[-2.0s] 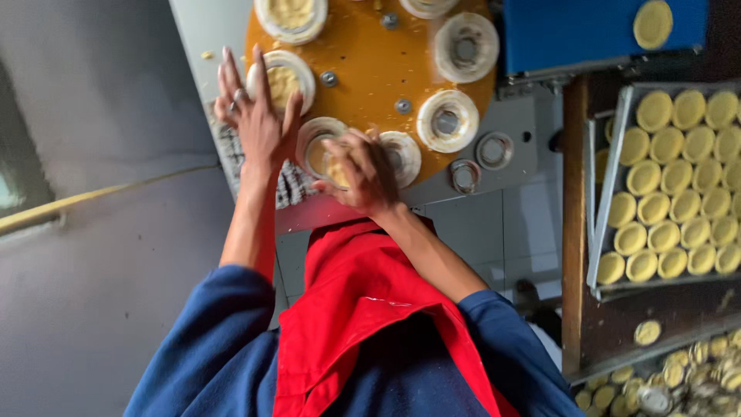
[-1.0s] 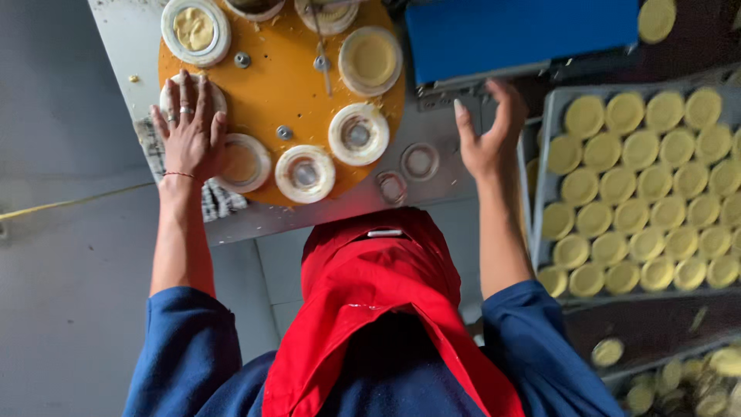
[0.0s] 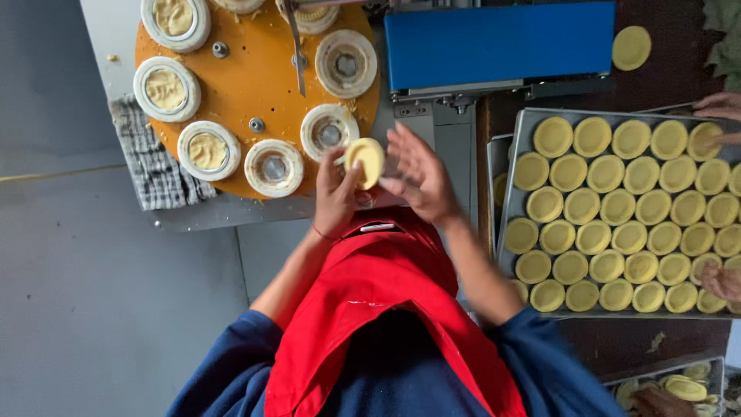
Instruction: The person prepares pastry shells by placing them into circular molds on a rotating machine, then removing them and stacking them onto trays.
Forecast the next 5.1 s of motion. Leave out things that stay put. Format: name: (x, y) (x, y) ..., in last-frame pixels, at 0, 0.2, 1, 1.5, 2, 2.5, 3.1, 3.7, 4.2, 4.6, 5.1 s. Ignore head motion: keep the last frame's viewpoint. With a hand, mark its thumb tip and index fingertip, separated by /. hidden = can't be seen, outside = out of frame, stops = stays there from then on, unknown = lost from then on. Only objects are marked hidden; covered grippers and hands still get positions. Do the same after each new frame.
fluted pastry shell: (364, 163) (371, 162) (374, 194) (379, 192) (375, 199) (371, 201) (375, 204) (377, 200) (377, 206) (371, 202) (356, 208)
left hand: (358, 164)/(356, 147) (358, 170)/(355, 163) (369, 190)/(370, 172) (370, 194)/(372, 170) (364, 192)/(372, 176) (368, 195)/(358, 164) (370, 198)/(362, 172) (368, 200)/(368, 178) (368, 196)/(374, 178) (359, 194)/(364, 176) (346, 197)/(351, 180)
right hand: (383, 192)/(396, 127) (374, 178)/(392, 142) (385, 178)/(382, 167) (389, 182)/(391, 166) (383, 188)/(382, 171) (381, 188)/(377, 174) (383, 190)/(380, 174) (387, 185)/(382, 172) (377, 189)/(376, 173) (373, 189)/(375, 170) (355, 191)/(352, 172)

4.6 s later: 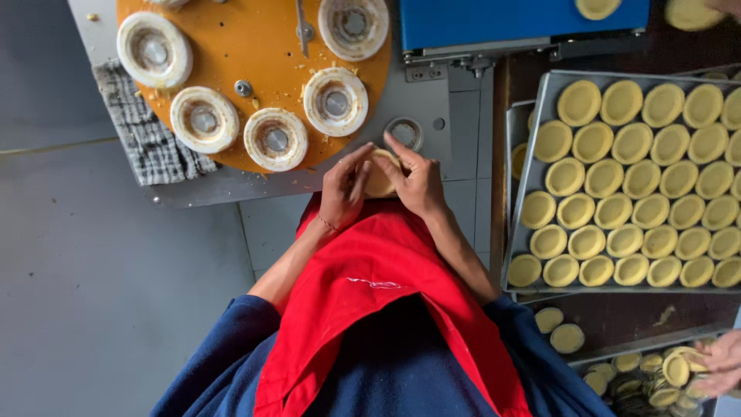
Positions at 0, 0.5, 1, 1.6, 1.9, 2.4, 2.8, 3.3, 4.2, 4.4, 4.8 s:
fluted pastry shell: (381, 174) (364, 180) (279, 148) (252, 141) (205, 116) (348, 199) stops
fluted pastry shell: hidden hidden hidden hidden (357, 23) (481, 4) outside (409, 137) (446, 248) (451, 237) (440, 249)
left hand: (367, 165)/(373, 146) (353, 168)/(359, 150) (282, 146)/(265, 127) (222, 153)/(179, 113) (239, 109)/(219, 91) (262, 152)/(251, 140) (395, 236)/(383, 217) (415, 154)/(411, 124) (440, 238)/(479, 251) (458, 190)/(466, 194) (449, 231)/(475, 262)
right hand: (383, 159)/(385, 138) (363, 162)/(360, 141) (354, 161)/(363, 125) (391, 175)/(402, 158) (393, 205)/(406, 190) (524, 140)/(554, 130) (544, 15)/outside (419, 189)/(482, 122) (515, 289)/(517, 239) (519, 282)/(497, 215) (527, 270)/(512, 216)

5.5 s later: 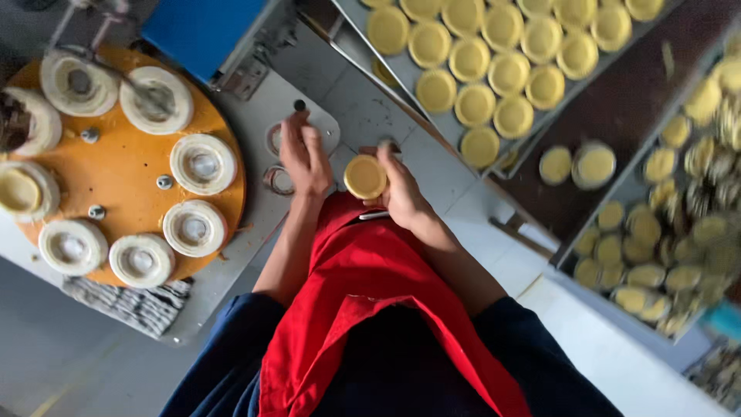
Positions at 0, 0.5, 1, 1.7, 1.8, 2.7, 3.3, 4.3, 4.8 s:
fluted pastry shell: (365, 176) (311, 134) (309, 141) stops
stack of dough-filled tins: (593, 164) (593, 164) (593, 164) (602, 160) (588, 161) (614, 197) (329, 218) (208, 167) (152, 116)
metal tin with dough: hidden hidden hidden hidden hidden (551, 197) (150, 266) (34, 233) (34, 233)
left hand: (306, 128)/(310, 113) (326, 164)/(271, 144) (319, 188)/(281, 156) (365, 216)/(339, 197) (409, 219)/(389, 203) (565, 205)/(562, 196) (160, 261)/(105, 280) (199, 237)/(165, 227) (195, 215)/(162, 215)
right hand: (386, 146)/(364, 153) (306, 145)/(315, 92) (344, 142)/(346, 146) (571, 195)/(618, 151) (574, 199)/(613, 136) (674, 221)/(647, 175) (312, 252)/(295, 209) (170, 216)/(156, 175) (126, 133)/(103, 101)

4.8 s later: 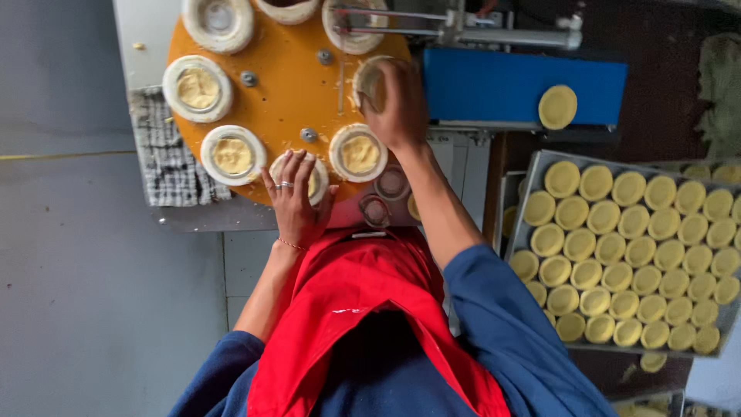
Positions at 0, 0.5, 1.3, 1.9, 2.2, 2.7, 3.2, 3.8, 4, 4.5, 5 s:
fluted pastry shell: (557, 107) (557, 107) (605, 105) (421, 179) (370, 188) (369, 197) (399, 192) (409, 177) (404, 182) (409, 201) (418, 210)
metal tin with dough: hidden (452, 190) (430, 141) (329, 182) stops
left hand: (333, 183)/(314, 158) (429, 196)/(421, 182) (402, 160)/(414, 149) (410, 175)/(423, 123) (340, 203)/(374, 159) (328, 210)/(363, 165) (395, 184)/(403, 159) (378, 175)/(406, 150) (375, 193)/(408, 151) (380, 153)/(408, 144) (419, 207)/(439, 187)
right hand: (360, 89)/(380, 64) (525, 126)/(555, 114) (588, 104)/(656, 101) (414, 213)/(486, 136) (407, 200)/(424, 122) (431, 187)/(401, 143) (468, 197)/(432, 151) (480, 188)/(428, 151) (474, 203)/(426, 157) (484, 184)/(421, 153) (486, 208)/(465, 171)

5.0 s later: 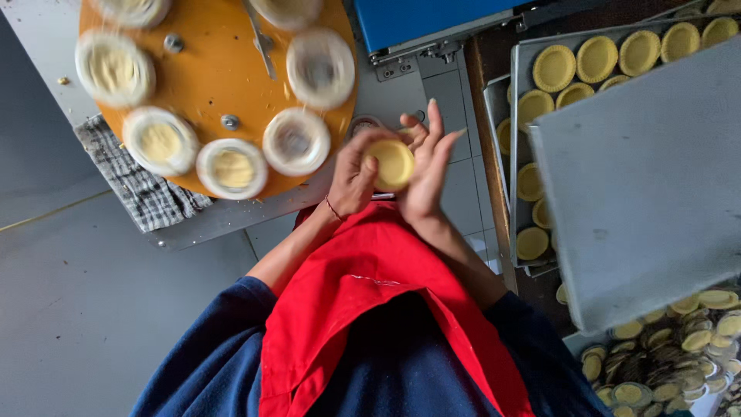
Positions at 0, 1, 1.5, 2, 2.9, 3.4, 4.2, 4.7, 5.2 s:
fluted pastry shell: (389, 164) (380, 165) (536, 133) (532, 124) (571, 251) (573, 268) (575, 287) (563, 286) (563, 286)
fluted pastry shell: (405, 150) (405, 150) (405, 150) (405, 150) (421, 155) (581, 266) (608, 272) (595, 271) (595, 271)
left hand: (374, 163)/(398, 133) (373, 156)/(375, 138) (390, 167)/(382, 141) (392, 170)/(388, 146) (309, 164)/(309, 164) (403, 217)/(404, 206) (574, 335)/(584, 312) (569, 345)/(584, 316) (550, 361)/(565, 349)
right hand: (457, 141)/(429, 107) (385, 154)/(388, 127) (545, 118)/(550, 105) (533, 111)/(547, 105) (403, 174)/(456, 141) (573, 257)/(632, 287) (611, 298)/(630, 285) (569, 326)/(626, 309) (574, 331)/(612, 322)

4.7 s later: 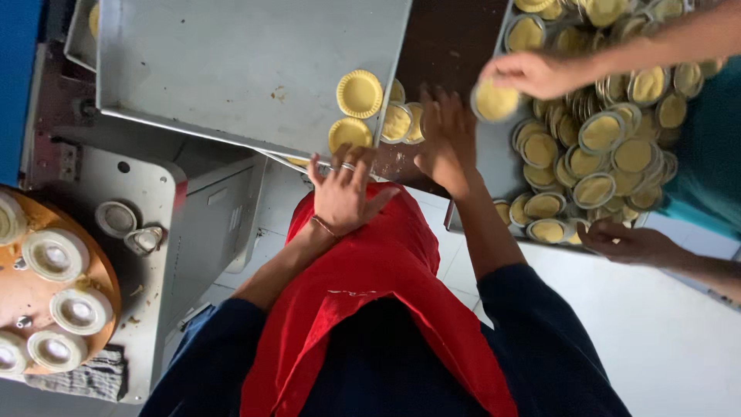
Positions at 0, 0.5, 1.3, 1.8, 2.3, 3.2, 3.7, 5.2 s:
stack of dough-filled tins: (396, 122) (396, 122) (428, 125) (431, 110) (423, 157) (42, 371) outside hidden
metal tin with dough: hidden hidden hidden hidden (361, 246) outside outside hidden
left hand: (394, 187)/(370, 152) (421, 209)/(419, 186) (428, 171)/(434, 161) (430, 176)/(433, 160) (354, 243)/(371, 232) outside outside outside
right hand: (419, 157)/(426, 90) (426, 158)/(441, 112) (425, 139)/(411, 103) (430, 94)/(429, 78) (495, 112)/(465, 80) (94, 316)/(96, 308) (42, 352)/(43, 329) (103, 326)/(98, 302)

